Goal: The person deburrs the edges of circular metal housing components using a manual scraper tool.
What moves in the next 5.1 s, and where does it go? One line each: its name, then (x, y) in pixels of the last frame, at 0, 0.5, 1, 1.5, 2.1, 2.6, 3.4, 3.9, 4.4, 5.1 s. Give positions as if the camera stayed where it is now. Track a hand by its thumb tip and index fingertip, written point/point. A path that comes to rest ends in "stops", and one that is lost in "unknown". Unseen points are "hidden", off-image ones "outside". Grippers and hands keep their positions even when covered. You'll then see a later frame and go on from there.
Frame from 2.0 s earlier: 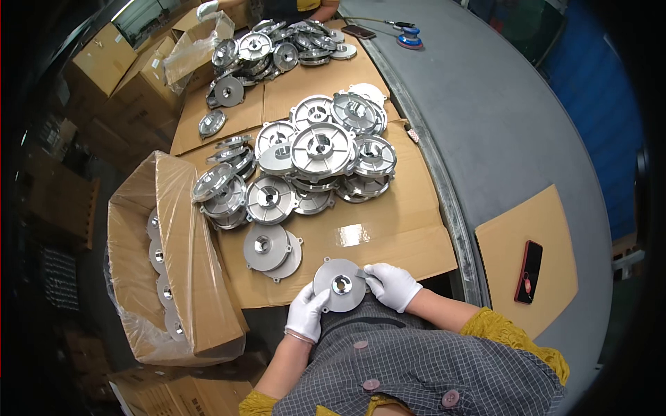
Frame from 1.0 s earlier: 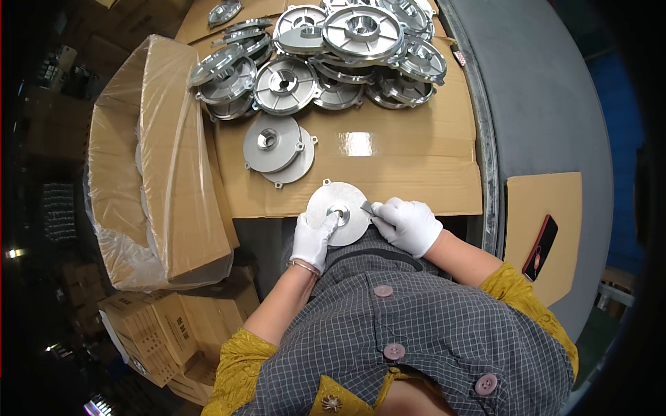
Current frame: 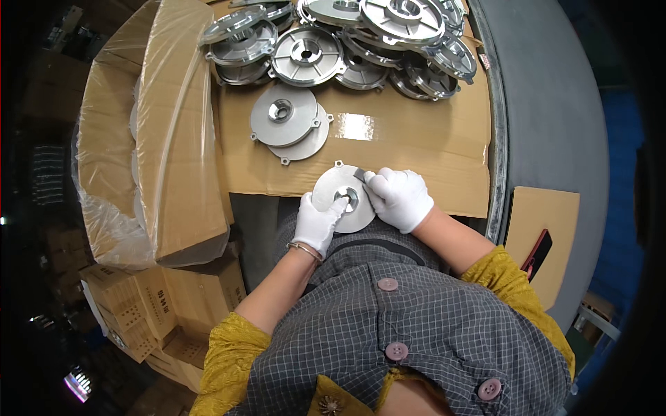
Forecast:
small flat gray scraper: (361, 176) (373, 193) (364, 184) (374, 195) (373, 187) (346, 171) (357, 176) (380, 201) (371, 183) (387, 157)
right hand: (371, 186)/(371, 181) (382, 204)/(379, 195) (379, 200)/(373, 189) (387, 210)/(382, 200) (382, 198)/(374, 185) (359, 184)/(359, 179) (366, 187)/(368, 183) (387, 211)/(388, 207) (381, 198)/(382, 194) (390, 165)/(386, 157)

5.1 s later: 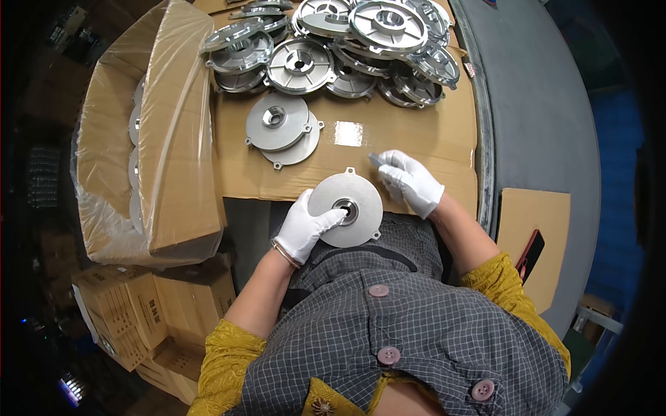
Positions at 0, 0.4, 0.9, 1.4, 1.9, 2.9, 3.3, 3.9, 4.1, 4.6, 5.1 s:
round silver metal housing cover: (346, 210) (335, 188) (333, 204) (333, 205) (334, 206) (335, 207) (337, 208) (337, 208) (335, 205) (319, 214) (330, 211)
small flat gray scraper: (377, 161) (378, 176) (366, 201) (361, 194) (361, 188) (349, 187) (363, 192) (361, 189) (345, 173) (393, 151) (389, 170)
left hand: (342, 211)/(333, 193) (297, 193)/(328, 172) (328, 201)/(327, 196) (328, 199)/(328, 193) (329, 202)/(329, 195) (331, 202)/(332, 197) (333, 202)/(333, 197) (332, 203)/(333, 198) (333, 202)/(335, 196) (319, 223)/(334, 213) (276, 179)/(324, 180)
right hand: (379, 168)/(375, 162) (364, 186)/(365, 193) (374, 213)/(378, 206) (369, 204)/(371, 195) (369, 197)/(371, 191) (360, 197)/(357, 183) (370, 198)/(370, 186) (369, 198)/(370, 189) (356, 181)/(356, 173) (393, 159)/(393, 142) (373, 178)/(352, 182)

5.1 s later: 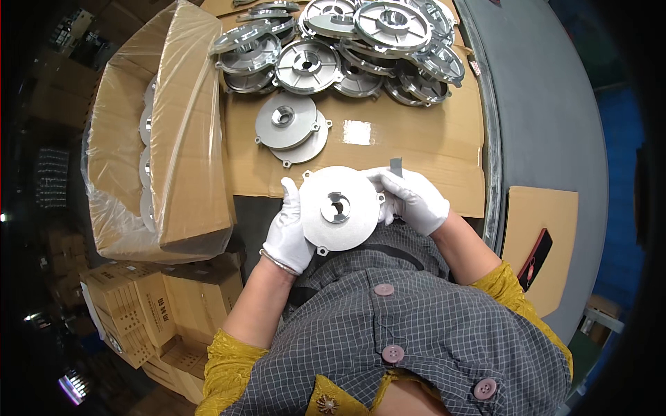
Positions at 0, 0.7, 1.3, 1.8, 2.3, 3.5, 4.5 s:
round silver metal housing cover: (338, 208) (343, 200) (351, 206) (332, 192) (334, 206) stops
small flat gray scraper: (396, 167) (397, 173) (397, 164) (399, 160) (381, 198) (347, 179) (344, 175)
left hand: (285, 176)/(333, 178) (274, 177)/(340, 184) (280, 170)/(345, 179) (302, 192)/(323, 183) (329, 201)/(322, 195) (329, 197)/(330, 192) (331, 197)/(331, 192)
right hand: (381, 175)/(360, 180) (378, 182)/(365, 176) (381, 175)/(363, 173) (382, 168)/(387, 161) (379, 210)/(384, 190) (356, 187)/(357, 183) (353, 183)/(353, 178)

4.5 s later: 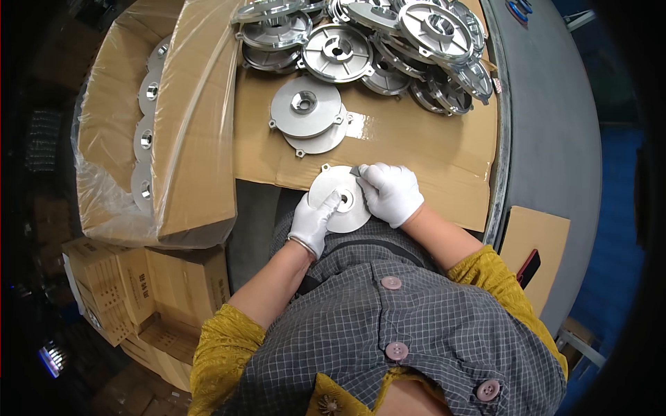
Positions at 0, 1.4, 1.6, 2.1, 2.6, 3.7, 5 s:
round silver metal housing cover: (341, 199) hidden (342, 199) (342, 198) (339, 205) (361, 196) (96, 134)
small flat gray scraper: (356, 172) (348, 169) (367, 188) (371, 194) (424, 182) (436, 183) (441, 168)
right hand: (364, 181)/(364, 176) (357, 178)/(354, 171) (375, 198)/(374, 191) (378, 203)/(377, 194) (407, 177)/(420, 175) (421, 169)/(397, 174) (420, 168)/(407, 166)

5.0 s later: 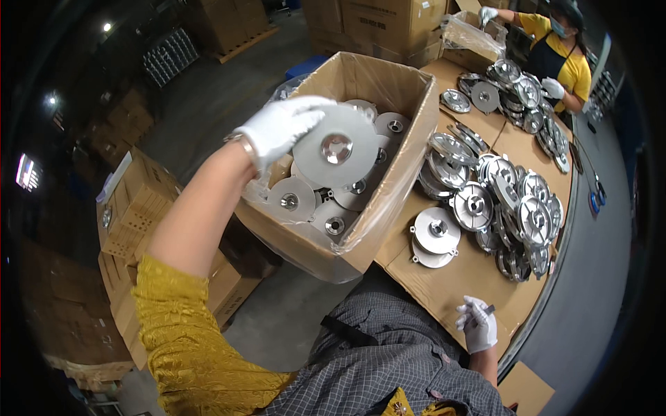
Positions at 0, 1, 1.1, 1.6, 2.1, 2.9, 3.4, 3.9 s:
round silver metal housing cover: (335, 147) (306, 217) (302, 213) (299, 206) (296, 198) (296, 198) (296, 198) hidden
small flat gray scraper: (489, 310) (498, 295) (499, 296) (509, 299) (521, 303) (477, 307) (451, 303) (443, 292)
round silver metal housing cover: (534, 222) (534, 222) (534, 222) (536, 220) (494, 281) (441, 285) (416, 301) (416, 302)
left hand: (322, 116)/(332, 111) (324, 201)/(326, 197) (326, 199)/(330, 194) (397, 216)/(420, 185) (457, 247)/(479, 262) (422, 275)/(431, 269) (415, 298)/(410, 293) (415, 300)/(409, 296)
right hand: (477, 304)/(468, 300) (491, 288)/(496, 277) (507, 271)/(522, 251) (531, 237)/(538, 227) (519, 289)/(509, 273) (464, 307)/(470, 295) (446, 309)/(453, 300) (443, 301)/(445, 302)

